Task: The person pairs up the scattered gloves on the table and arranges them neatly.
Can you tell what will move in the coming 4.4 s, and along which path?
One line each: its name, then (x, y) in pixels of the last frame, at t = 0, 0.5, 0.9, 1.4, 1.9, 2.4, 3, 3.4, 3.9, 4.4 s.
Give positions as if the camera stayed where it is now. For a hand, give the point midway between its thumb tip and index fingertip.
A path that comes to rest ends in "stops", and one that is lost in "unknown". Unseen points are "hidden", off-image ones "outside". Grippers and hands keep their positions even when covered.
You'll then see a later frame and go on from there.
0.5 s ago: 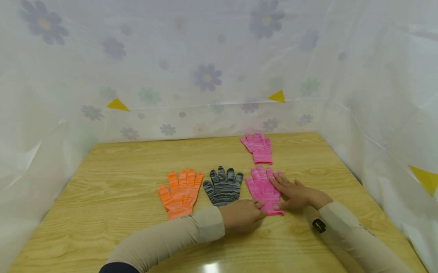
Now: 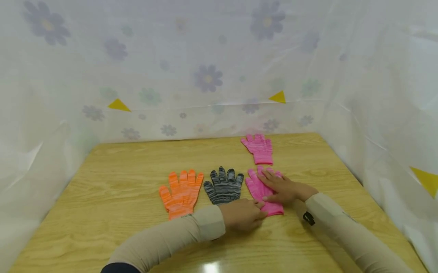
left hand: (266, 220) (266, 220) (265, 220) (264, 220) (264, 220) (264, 220) (265, 218) (265, 210) (265, 206) unknown

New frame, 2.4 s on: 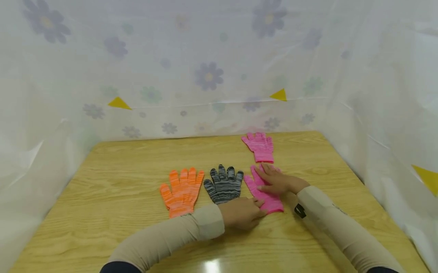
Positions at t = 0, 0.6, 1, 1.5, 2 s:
left hand: (265, 218) (265, 216) (265, 208) (265, 204) unknown
right hand: (259, 177) (273, 185) (274, 184) (272, 173) unknown

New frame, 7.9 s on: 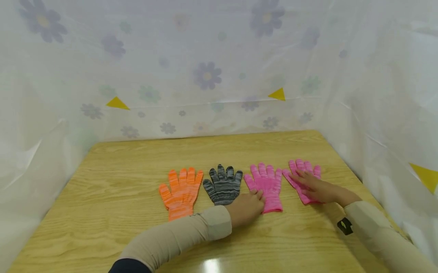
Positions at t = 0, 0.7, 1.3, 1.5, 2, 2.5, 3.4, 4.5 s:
right hand: (295, 181) (292, 180) (291, 183) (290, 178) (285, 172) (299, 179) (296, 179) (303, 188)

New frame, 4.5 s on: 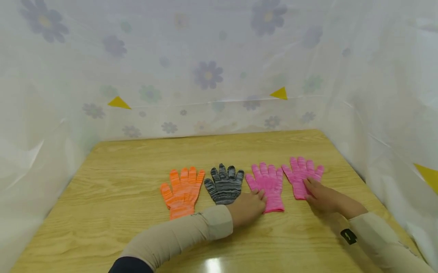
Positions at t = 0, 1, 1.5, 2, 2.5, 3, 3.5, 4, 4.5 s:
pink knit glove: (304, 177) (303, 177) (304, 178) (303, 178) (302, 177) (303, 177) (303, 176) (303, 175) (297, 163)
right hand: (306, 188) (289, 178) (294, 168) (294, 164) (304, 184) (307, 197) (305, 196) (307, 192) (309, 173)

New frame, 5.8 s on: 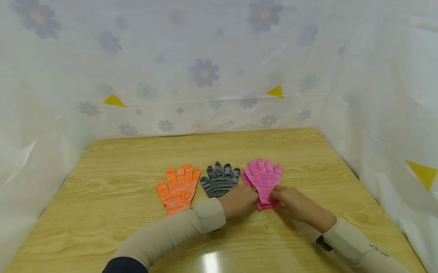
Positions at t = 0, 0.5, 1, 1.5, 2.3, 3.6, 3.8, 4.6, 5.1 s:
left hand: (257, 203) (263, 209) (263, 209) (264, 206) (263, 210) (265, 215) stops
right hand: (275, 205) (275, 205) (276, 206) (275, 203) (248, 171) (243, 173) (244, 172) (255, 189) (252, 184)

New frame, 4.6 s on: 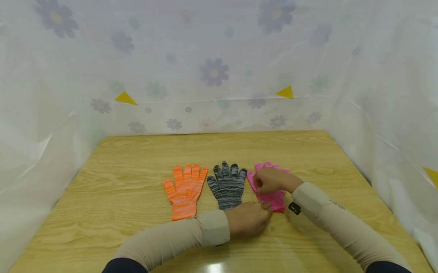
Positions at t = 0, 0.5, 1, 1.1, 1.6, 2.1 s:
left hand: (270, 217) (269, 216) (269, 207) (271, 207) (277, 207) unknown
right hand: (262, 190) (258, 185) (263, 174) (263, 170) (262, 165) unknown

